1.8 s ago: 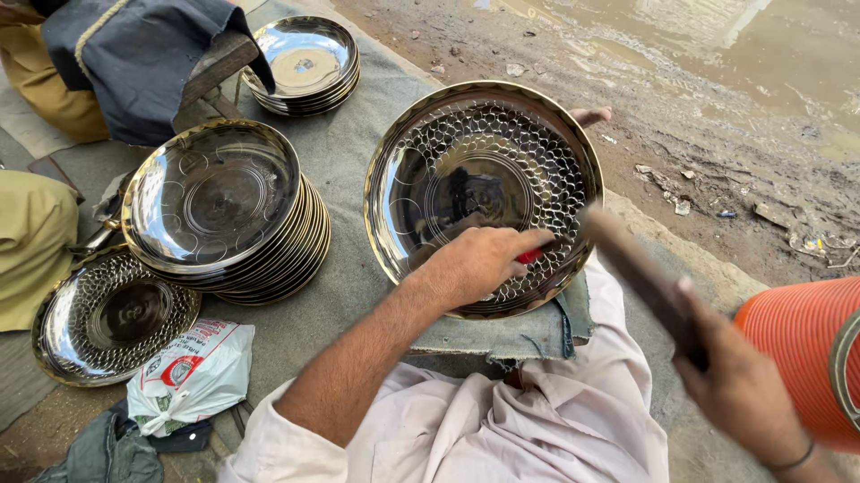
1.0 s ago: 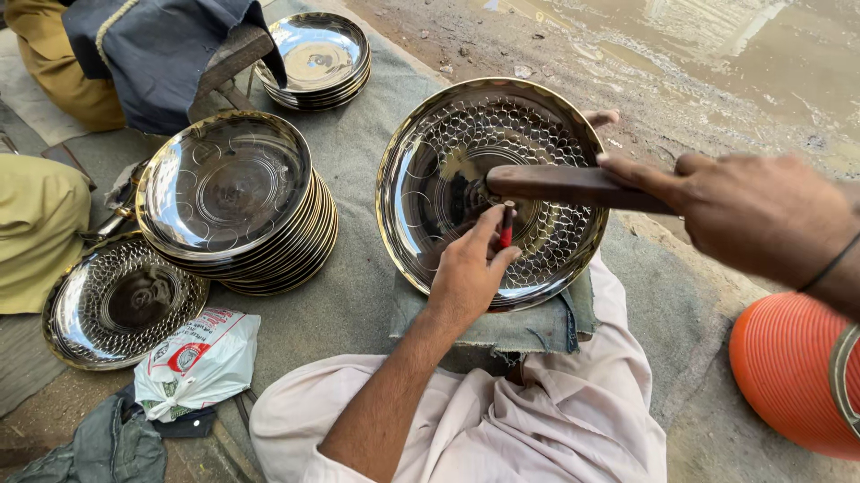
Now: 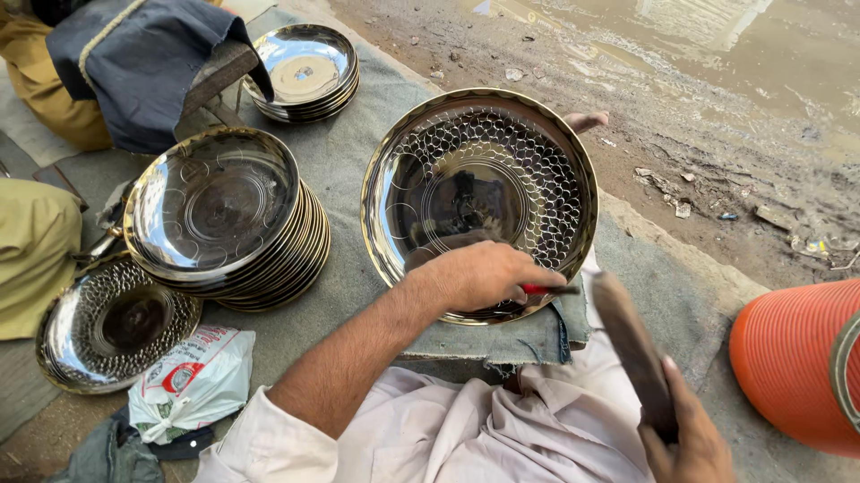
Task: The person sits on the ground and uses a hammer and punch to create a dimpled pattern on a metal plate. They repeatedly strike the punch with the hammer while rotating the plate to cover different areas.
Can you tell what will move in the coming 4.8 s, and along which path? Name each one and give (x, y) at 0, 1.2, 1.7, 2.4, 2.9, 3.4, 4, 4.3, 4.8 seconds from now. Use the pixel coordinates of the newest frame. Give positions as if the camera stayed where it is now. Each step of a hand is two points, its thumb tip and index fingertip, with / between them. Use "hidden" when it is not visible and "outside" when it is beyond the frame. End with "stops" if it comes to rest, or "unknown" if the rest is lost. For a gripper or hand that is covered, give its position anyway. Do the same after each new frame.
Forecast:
dark wooden mallet stick: (642, 369) (600, 208) (634, 246) (672, 315) (660, 324) (597, 223) (571, 248) (664, 189) (651, 186)
red-handled metal punch: (543, 288) (462, 248) (509, 254) (531, 278) (519, 283) (472, 259) (434, 246) (450, 250) (482, 250)
left hand: (530, 302)/(567, 281) (485, 266)/(463, 241) (515, 277)/(514, 222) (523, 302)/(557, 261) (519, 306)/(544, 264) (485, 283)/(466, 242) (451, 266)/(439, 231) (464, 270)/(449, 225) (492, 271)/(483, 223)
right hand: (642, 418)/(685, 357) (659, 245)/(595, 177) (692, 290)/(643, 211) (651, 385)/(677, 310) (645, 377)/(682, 308) (639, 248)/(584, 204) (559, 290)/(588, 224) (616, 260)/(684, 204) (616, 242)/(630, 206)

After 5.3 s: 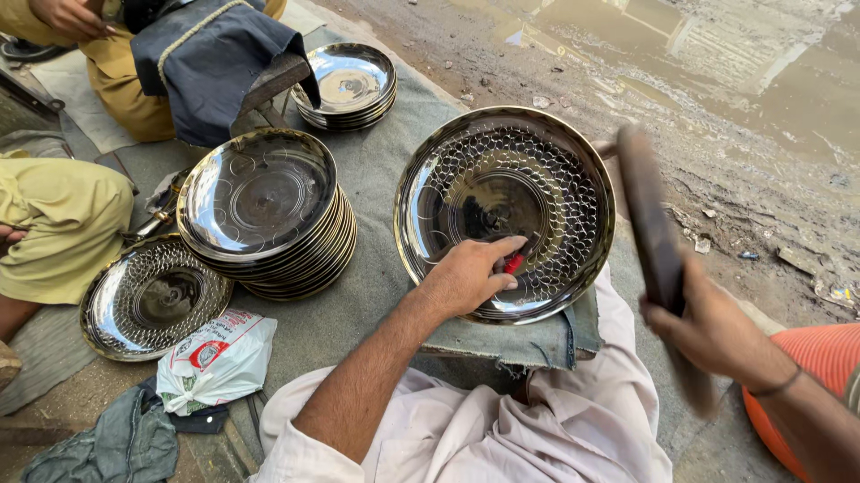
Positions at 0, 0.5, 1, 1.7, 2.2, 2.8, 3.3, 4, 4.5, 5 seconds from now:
dark wooden mallet stick: (661, 268) (644, 309) (570, 164) (651, 302) (663, 307) (593, 192) (596, 203) (664, 357) (640, 264) (618, 229)
red-handled metal punch: (516, 260) (513, 269) (480, 255) (530, 274) (504, 251) (483, 253) (485, 252) (534, 301) (500, 256) (494, 256)
left hand: (515, 284)/(522, 236) (520, 287)/(530, 246) (496, 271)/(474, 241) (523, 299)/(544, 254) (511, 272)/(505, 228) (497, 271)/(476, 236) (500, 275)/(484, 240) (519, 322)/(546, 294) (506, 282)/(502, 237) (502, 280)/(491, 235)
right hand: (646, 309)/(672, 238) (656, 359)/(651, 281) (587, 203)/(552, 117) (683, 361)/(661, 281) (667, 368)/(681, 286) (631, 210)/(577, 177) (603, 223)/(573, 192) (653, 404)/(690, 334) (651, 304)/(618, 238) (651, 258)/(597, 205)

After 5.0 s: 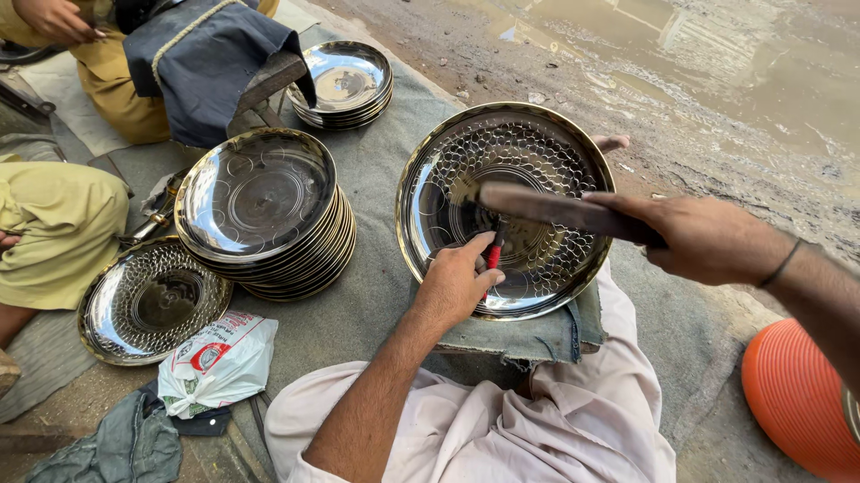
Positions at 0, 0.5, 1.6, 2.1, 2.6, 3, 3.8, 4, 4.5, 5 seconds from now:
dark wooden mallet stick: (618, 224) (661, 231) (614, 196) (661, 331) (654, 309) (599, 187) (589, 174) (594, 167) (644, 164) (653, 182)
red-handled metal punch: (494, 252) (508, 252) (497, 247) (544, 285) (507, 256) (492, 254) (502, 253) (494, 254) (492, 260) (512, 252)
left hand: (504, 276)/(491, 231) (517, 278)/(507, 233) (512, 270)/(495, 239) (538, 308)/(559, 274) (520, 277)/(504, 231) (510, 277)/(491, 240) (517, 273)/(502, 240) (513, 273)/(494, 250) (512, 266)/(489, 257) (530, 270)/(509, 237)
right hand: (651, 252)/(596, 200) (658, 267)/(640, 208) (658, 219)/(590, 179) (658, 388)/(680, 319) (654, 359)/(671, 291) (645, 211)/(576, 181) (623, 175)/(560, 164) (621, 177)/(557, 168) (583, 183)/(547, 164) (672, 210)/(625, 155)

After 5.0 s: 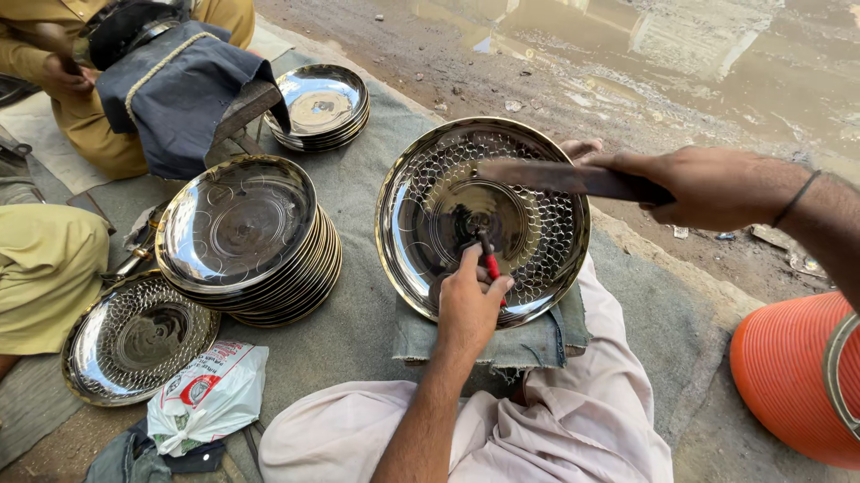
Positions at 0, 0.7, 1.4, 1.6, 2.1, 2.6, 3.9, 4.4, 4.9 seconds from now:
dark wooden mallet stick: (618, 185) (628, 197) (667, 371) (677, 380) (695, 342) (671, 228) (651, 392) (693, 372) (690, 327)
red-handled metal punch: (490, 263) (514, 258) (551, 305) (547, 284) (542, 285) (525, 256) (551, 315) (560, 297) (546, 280)
left hand: (509, 279)/(487, 248) (529, 280)/(512, 240) (537, 325)/(565, 297) (547, 303)/(562, 266) (542, 304)/(560, 264) (535, 282)/(522, 236) (533, 320)/(568, 315) (543, 312)/(580, 289) (536, 301)/(557, 264)
right hand: (639, 211)/(589, 161) (657, 242)/(614, 187) (651, 418)/(686, 358) (658, 419)/(700, 366) (671, 383)/(696, 311) (660, 279)/(676, 200) (670, 426)/(700, 387) (673, 404)/(730, 354) (670, 375)/(693, 308)

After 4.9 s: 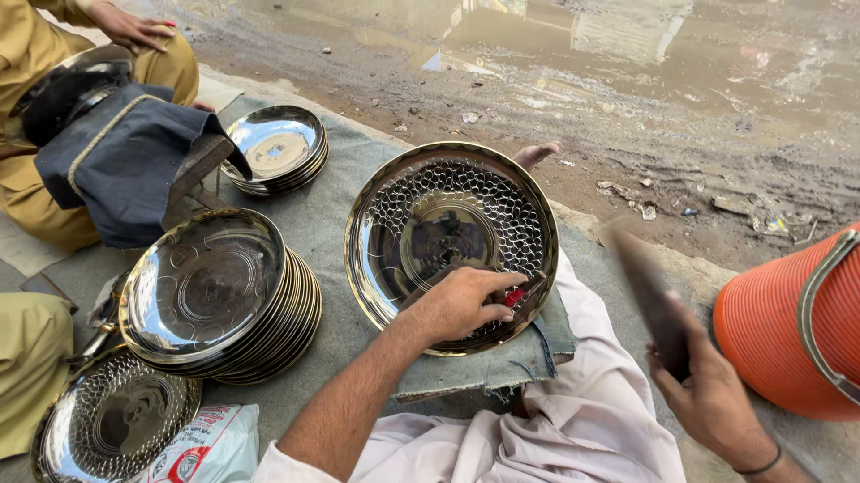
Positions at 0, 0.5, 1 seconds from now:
dark wooden mallet stick: (661, 319) (582, 262) (528, 197)
red-handled metal punch: (516, 295) (460, 281) (465, 280)
left hand: (510, 318)/(524, 278) (475, 294)/(456, 275) (482, 295)/(461, 267)
right hand: (650, 370)/(660, 301) (601, 304)/(583, 227) (574, 211)/(514, 178)

